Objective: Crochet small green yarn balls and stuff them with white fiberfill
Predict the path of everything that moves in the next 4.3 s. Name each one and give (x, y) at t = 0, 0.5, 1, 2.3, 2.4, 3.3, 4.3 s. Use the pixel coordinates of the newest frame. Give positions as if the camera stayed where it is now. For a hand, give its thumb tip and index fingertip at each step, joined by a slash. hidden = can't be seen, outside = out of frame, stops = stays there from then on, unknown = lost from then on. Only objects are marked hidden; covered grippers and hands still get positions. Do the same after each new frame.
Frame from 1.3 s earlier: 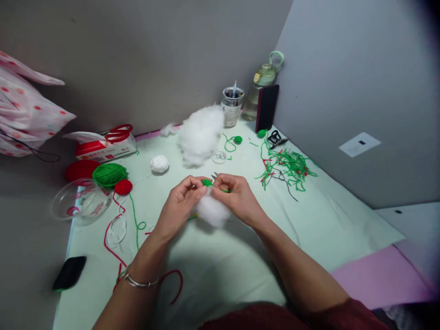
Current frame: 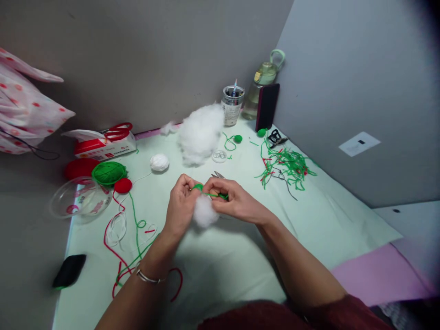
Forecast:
small green crochet piece: (199, 188) (206, 183) (204, 182) (200, 186) (198, 185) (204, 185) (206, 181)
small tuft of white fiberfill: (204, 211) (210, 201) (205, 203) (200, 205) (200, 202) (203, 199) (207, 199)
left hand: (207, 188)/(193, 190) (211, 189)/(201, 188) (205, 183)/(199, 186) (206, 185)/(192, 186) (205, 185)/(192, 186) (206, 189)/(198, 187) (208, 184)/(200, 184)
right hand: (213, 205)/(207, 200) (210, 184)/(215, 191) (210, 190)/(216, 195) (209, 199)/(209, 202) (209, 202)/(207, 202) (210, 193)/(216, 199) (212, 187)/(219, 193)

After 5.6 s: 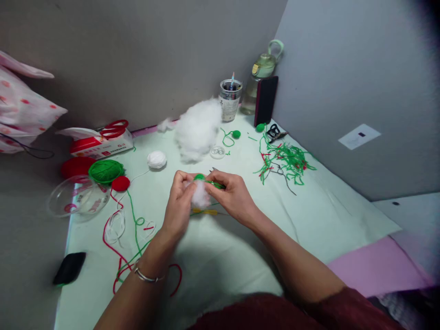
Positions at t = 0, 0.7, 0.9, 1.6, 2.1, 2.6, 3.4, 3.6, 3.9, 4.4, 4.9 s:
right hand: (206, 186)/(207, 191) (204, 182)/(207, 188) (216, 174)/(222, 182) (207, 182)/(212, 189) (196, 190)/(204, 202) (207, 180)/(215, 183) (204, 183)/(205, 191) (200, 190)/(201, 199) (205, 181)/(210, 189) (201, 185)/(207, 195) (206, 186)/(211, 192)

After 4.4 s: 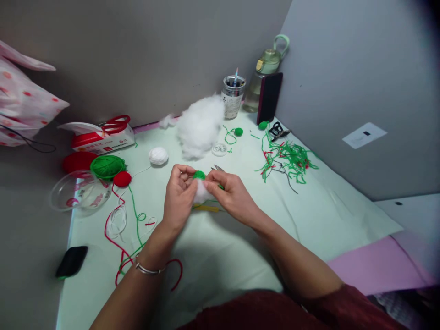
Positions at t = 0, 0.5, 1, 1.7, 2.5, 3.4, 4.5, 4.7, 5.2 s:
left hand: (204, 177)/(193, 174) (206, 181)/(197, 174) (201, 176)/(196, 176) (199, 175)/(190, 175) (201, 176)/(196, 182) (194, 166)/(195, 174) (208, 180)/(196, 175) (200, 176)/(190, 176) (208, 180)/(195, 177)
right hand: (203, 182)/(209, 192) (208, 183)/(213, 189) (207, 185)/(211, 188) (203, 182)/(207, 189) (206, 183)/(212, 187) (207, 181)/(212, 188) (207, 182)/(215, 190) (204, 193)/(206, 197) (207, 180)/(214, 189)

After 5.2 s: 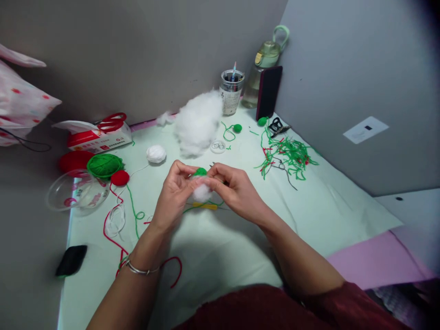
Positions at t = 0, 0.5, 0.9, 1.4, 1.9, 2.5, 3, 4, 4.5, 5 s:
left hand: (206, 177)/(193, 175) (199, 174)/(187, 178) (198, 174)/(186, 176) (208, 176)/(198, 177) (202, 177)/(188, 181) (203, 175)/(190, 175) (205, 178)/(195, 176) (198, 179)/(187, 180) (208, 180)/(194, 177) (197, 174)/(190, 172)
right hand: (205, 178)/(212, 187) (201, 183)/(208, 191) (203, 180)/(204, 180) (208, 179)/(217, 187) (204, 192)/(207, 196) (208, 185)/(208, 191) (211, 180)/(215, 186) (206, 193)/(202, 196) (210, 182)/(210, 186) (203, 181)/(207, 189)

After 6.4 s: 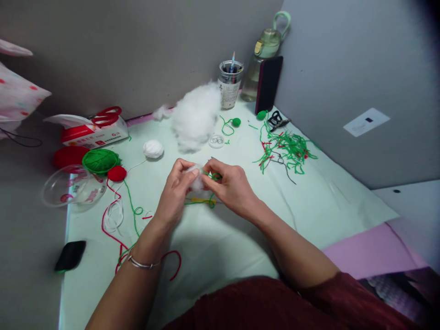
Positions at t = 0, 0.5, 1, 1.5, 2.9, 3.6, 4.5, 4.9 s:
small green crochet piece: (203, 171) (196, 171) (199, 166) (192, 171) (194, 170) (195, 165) (195, 167) (192, 170)
small tuft of white fiberfill: (197, 179) (193, 185) (200, 181) (195, 189) (197, 186) (200, 179) (199, 183) (192, 184)
left hand: (199, 169)/(195, 170) (202, 170)/(191, 170) (201, 171)/(196, 166) (201, 171)/(186, 170) (202, 174)/(190, 169) (199, 169)/(196, 158) (201, 171)/(189, 165) (192, 169)/(185, 169)
right hand: (203, 177)/(207, 179) (199, 180)/(201, 187) (202, 171)/(208, 179) (199, 179)/(200, 185) (200, 176)/(202, 184) (203, 170)/(206, 181) (201, 172)/(207, 181) (196, 181)/(203, 188)

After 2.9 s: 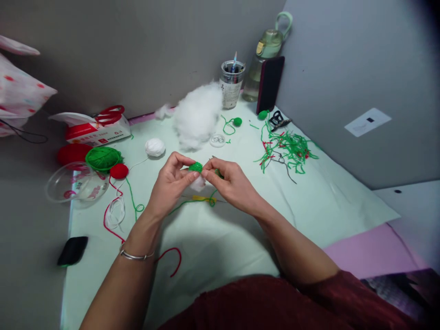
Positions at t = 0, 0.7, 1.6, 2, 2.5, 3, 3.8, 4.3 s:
small tuft of white fiberfill: (199, 183) (201, 176) (201, 181) (193, 181) (196, 186) (200, 182) (189, 181) (199, 178)
left hand: (203, 171)/(192, 166) (201, 167)/(197, 156) (203, 168)/(191, 163) (193, 167)/(186, 167) (197, 171)/(187, 168) (202, 169)/(192, 165) (192, 167)/(191, 166) (199, 166)/(200, 161)
right hand: (202, 173)/(203, 182) (204, 168)/(207, 178) (202, 169)/(208, 178) (198, 178)/(204, 185) (200, 180)/(202, 185) (204, 171)/(207, 180) (202, 171)/(209, 171) (202, 172)/(206, 180)

